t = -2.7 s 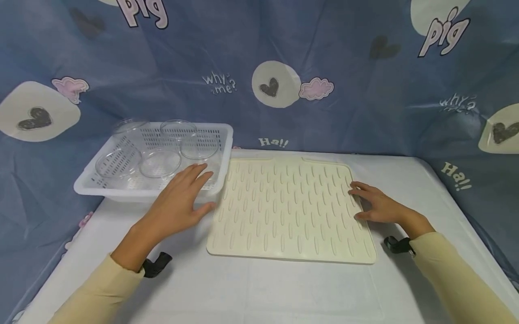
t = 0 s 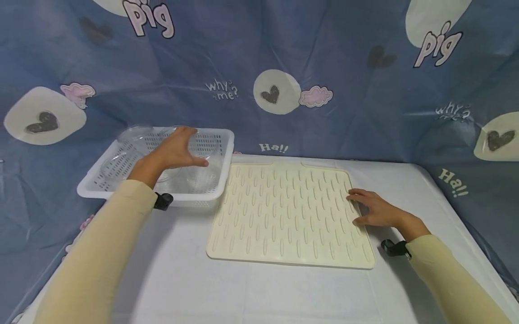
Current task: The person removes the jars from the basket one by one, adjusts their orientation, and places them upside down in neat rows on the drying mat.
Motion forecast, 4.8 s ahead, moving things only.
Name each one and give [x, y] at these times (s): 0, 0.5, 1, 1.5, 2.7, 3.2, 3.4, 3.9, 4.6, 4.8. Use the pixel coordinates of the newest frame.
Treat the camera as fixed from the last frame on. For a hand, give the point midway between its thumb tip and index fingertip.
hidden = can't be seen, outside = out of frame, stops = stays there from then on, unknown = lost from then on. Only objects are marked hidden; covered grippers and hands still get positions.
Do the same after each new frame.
clear plastic jar: [200, 160] [199, 141] [195, 133] [194, 129] [258, 189] [261, 194] [262, 195] [266, 195] [273, 195] [274, 196]
left hand: [197, 147] [186, 128] [178, 118] [183, 116] [260, 185] [263, 193] [265, 194] [267, 193] [275, 196] [275, 197]
right hand: [343, 210] [343, 211] [344, 210] [343, 211] [343, 211] [343, 209] [341, 204] [310, 182] [271, 188] [270, 192]

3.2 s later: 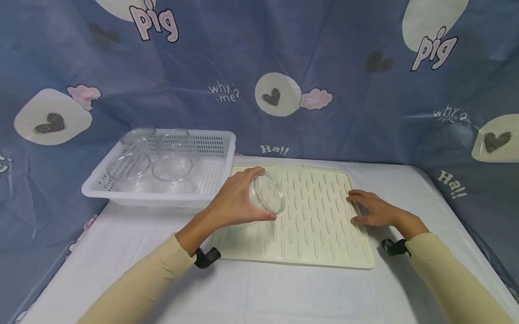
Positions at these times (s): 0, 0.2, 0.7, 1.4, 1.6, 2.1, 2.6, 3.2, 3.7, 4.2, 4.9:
clear plastic jar: [262, 193] [263, 195] [267, 195] [274, 195] [275, 196] [275, 196] [275, 197] [274, 198] [277, 198] [280, 201] [281, 203]
left hand: [264, 193] [266, 193] [268, 193] [276, 196] [276, 197] [276, 197] [276, 196] [269, 202] [260, 203] [260, 207] [258, 201]
right hand: [343, 210] [340, 205] [310, 182] [272, 188] [271, 192] [268, 192] [268, 190] [274, 191] [287, 188] [296, 191] [299, 198]

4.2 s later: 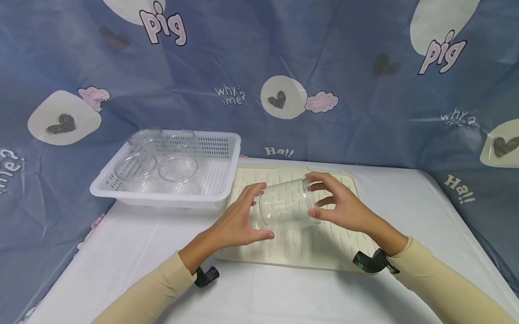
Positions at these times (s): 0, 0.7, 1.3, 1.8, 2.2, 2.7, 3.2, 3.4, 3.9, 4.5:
clear plastic jar: [285, 203] [286, 205] [289, 200] [286, 196] [283, 190] [274, 181] [264, 175] [261, 172] [259, 166] [258, 165]
left hand: [265, 209] [263, 202] [277, 189] [277, 189] [278, 183] [270, 170] [263, 164] [259, 161] [257, 154] [257, 151]
right hand: [301, 193] [304, 200] [302, 207] [298, 206] [291, 203] [329, 201] [349, 209] [346, 214] [347, 220] [349, 216]

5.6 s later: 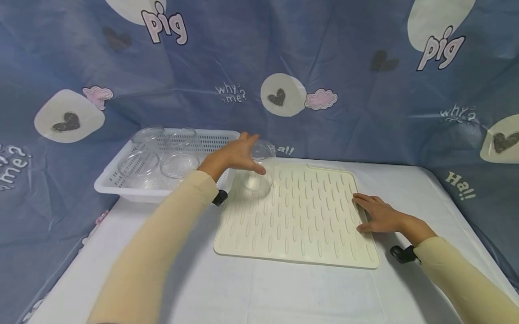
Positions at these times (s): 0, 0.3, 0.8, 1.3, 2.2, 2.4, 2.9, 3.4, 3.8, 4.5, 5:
clear plastic jar: [257, 168] [257, 168] [257, 167] [256, 167] [256, 168] [257, 168] [260, 166] [300, 165] [328, 168] [338, 173] [341, 175]

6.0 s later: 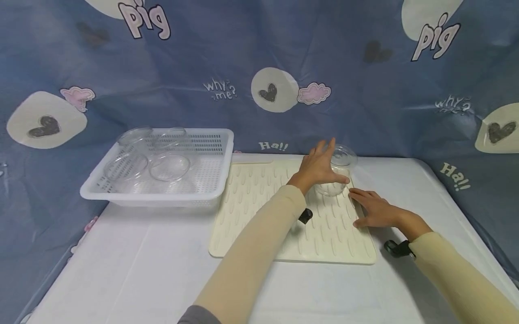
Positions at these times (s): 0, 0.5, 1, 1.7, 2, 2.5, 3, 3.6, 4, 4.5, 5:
clear plastic jar: [171, 176] [171, 176] [171, 176] [171, 176] [172, 175] [175, 174] [174, 173] [170, 167] [167, 162] stops
left hand: [337, 158] [307, 156] [239, 185] [164, 172] [160, 169] [165, 171] [163, 169] [160, 158] [154, 150] [148, 152] [149, 151]

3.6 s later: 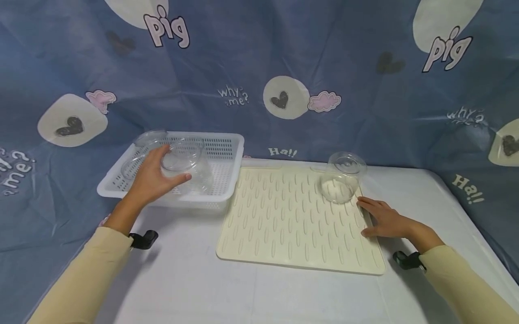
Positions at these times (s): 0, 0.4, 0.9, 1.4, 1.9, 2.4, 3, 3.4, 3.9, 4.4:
clear plastic jar: [183, 168] [181, 163] [177, 164] [179, 164] [202, 176] [258, 206] [287, 218] [287, 219] [286, 219] [285, 224]
left hand: [174, 159] [169, 151] [164, 153] [165, 151] [192, 164] [251, 202] [284, 218] [286, 219] [282, 222] [273, 228]
right hand: [352, 217] [353, 217] [352, 217] [351, 218] [356, 214] [333, 208] [290, 214] [284, 214] [284, 214] [295, 216]

